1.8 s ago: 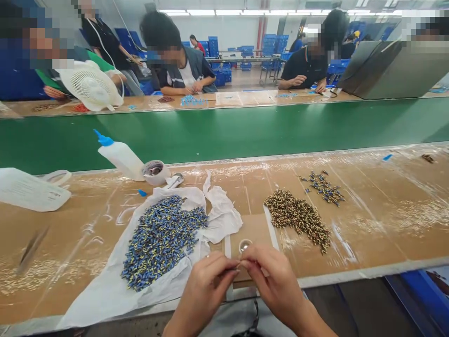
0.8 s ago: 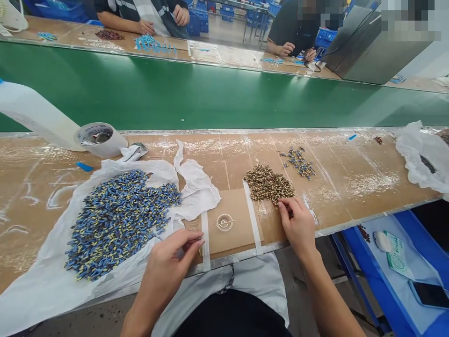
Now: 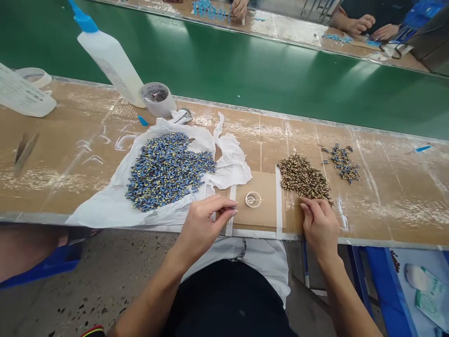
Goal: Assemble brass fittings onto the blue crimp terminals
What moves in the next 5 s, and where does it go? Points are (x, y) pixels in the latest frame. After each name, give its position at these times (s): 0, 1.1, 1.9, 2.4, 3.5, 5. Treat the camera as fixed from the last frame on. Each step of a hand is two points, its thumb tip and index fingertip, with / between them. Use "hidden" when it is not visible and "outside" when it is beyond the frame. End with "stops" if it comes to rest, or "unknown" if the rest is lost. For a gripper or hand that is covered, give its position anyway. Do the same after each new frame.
blue crimp terminal: (235, 209) (269, 217) (271, 218) (272, 222) (265, 217) (266, 237)
small brass fitting: hidden (274, 214) (276, 215) (276, 220) (270, 216) (268, 235)
left hand: (234, 210)/(237, 208) (268, 219)/(272, 224) (271, 221)/(267, 229) (270, 223)/(266, 234) (262, 222)/(265, 228) (256, 237)/(259, 252)
right hand: (305, 205)/(300, 201) (277, 215)/(275, 214) (279, 218)/(276, 219) (280, 220)/(277, 228) (276, 220)/(270, 210) (268, 237)/(268, 252)

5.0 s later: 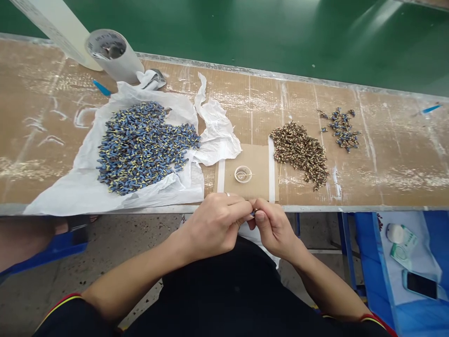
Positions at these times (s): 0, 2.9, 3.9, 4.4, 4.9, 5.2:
blue crimp terminal: hidden (159, 152) (189, 171) (201, 174) (212, 183) (230, 189)
left hand: (242, 214)/(245, 229) (157, 167)/(159, 159) (192, 174)/(186, 171) (198, 176)/(206, 173) (211, 184)/(215, 182) (227, 190)/(232, 190)
right hand: (255, 213)/(255, 228) (361, 158)/(359, 157) (359, 162)/(358, 158) (359, 163)/(359, 158) unknown

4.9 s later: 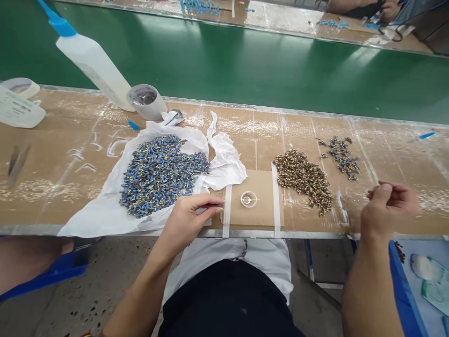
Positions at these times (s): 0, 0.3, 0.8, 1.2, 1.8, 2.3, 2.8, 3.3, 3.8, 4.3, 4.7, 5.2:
thin wooden glue stick: (251, 199) (251, 199) (248, 198) (251, 197) (247, 210) (245, 211) (244, 211) (253, 198) stops
blue crimp terminal: (222, 206) (239, 212) (240, 215) (242, 213) (241, 214) (241, 215) (240, 215) (240, 214) (240, 213) (240, 213) (239, 212) (243, 221)
left hand: (222, 207)/(225, 205) (236, 214)/(240, 214) (239, 216)/(242, 215) (240, 215)/(245, 213) (240, 216)/(247, 215) (239, 217)/(246, 216) (239, 216)/(245, 216) (238, 216)/(242, 216) (239, 214)/(241, 215) (240, 214)/(241, 215) (239, 213)/(242, 214) (243, 222)/(245, 222)

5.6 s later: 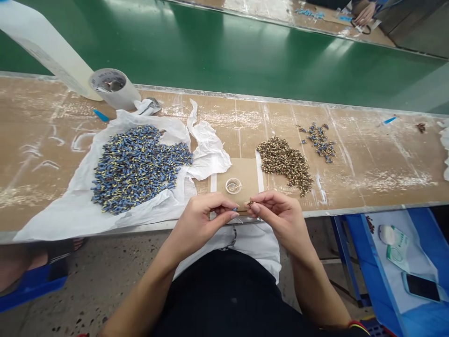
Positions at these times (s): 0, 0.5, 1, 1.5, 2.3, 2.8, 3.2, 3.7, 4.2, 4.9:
blue crimp terminal: (235, 210) (240, 205) (239, 208) (236, 217) (237, 212) (246, 216) (251, 220) (242, 215) (252, 232) (261, 247)
small brass fitting: (250, 203) (245, 201) (243, 205) (239, 215) (242, 208) (249, 212) (252, 216) (245, 211) (256, 229) (263, 244)
left hand: (236, 213)/(238, 211) (241, 208)/(242, 211) (238, 210)/(237, 216) (228, 216)/(229, 226) (236, 215)/(234, 226) (245, 220)/(241, 235) (238, 224)/(242, 236) (241, 221)/(241, 234) (253, 239)/(252, 253) (260, 254)/(254, 262)
right hand: (253, 207)/(252, 203) (248, 205)/(248, 203) (246, 210)/(248, 213) (241, 219)/(247, 224) (244, 213)/(246, 215) (252, 212)/(249, 229) (252, 217)/(253, 233) (249, 212)/(245, 230) (261, 229)/(256, 246) (267, 248)/(264, 254)

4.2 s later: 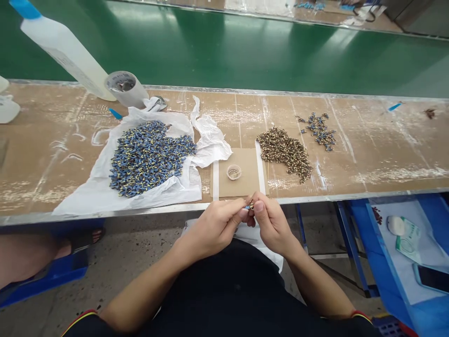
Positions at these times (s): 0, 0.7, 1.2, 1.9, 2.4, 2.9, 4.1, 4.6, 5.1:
blue crimp terminal: (248, 207) (256, 220) hidden hidden hidden hidden hidden hidden hidden
small brass fitting: (252, 204) (258, 217) hidden hidden hidden hidden hidden hidden hidden
blue crimp terminal: hidden hidden hidden (147, 160) (167, 165) hidden (219, 178) (224, 179) (225, 184)
left hand: (248, 212)/(248, 226) (255, 225)/(251, 234) (158, 165)/(152, 160) (147, 159)/(145, 164) (167, 165)/(168, 165) (198, 177)/(207, 177) (214, 178)/(221, 181) (221, 181)/(226, 181) (223, 185)/(227, 185)
right hand: (256, 203)/(252, 220) (261, 218)/(259, 226) (314, 138)/(313, 150) (318, 139)/(320, 141) (320, 143)/(321, 142) (320, 144)/(320, 144) (242, 174)/(241, 168) (236, 170)/(232, 171) (243, 167)/(240, 170)

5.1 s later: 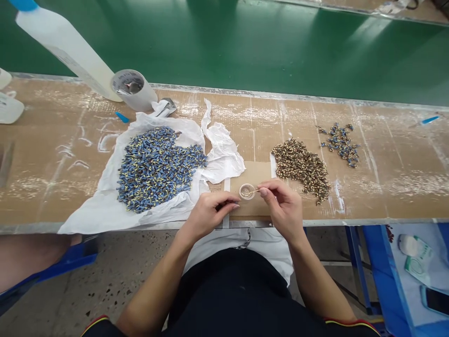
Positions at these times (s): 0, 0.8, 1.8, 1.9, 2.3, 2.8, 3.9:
thin wooden glue stick: (254, 191) (243, 200) (242, 201) (244, 200) (251, 192) stops
right hand: (261, 190)/(257, 192) (251, 201)/(247, 202) (249, 202)/(244, 204) (254, 199)/(249, 201) (258, 191)/(255, 194) (260, 195)/(257, 197) (261, 194)/(257, 196)

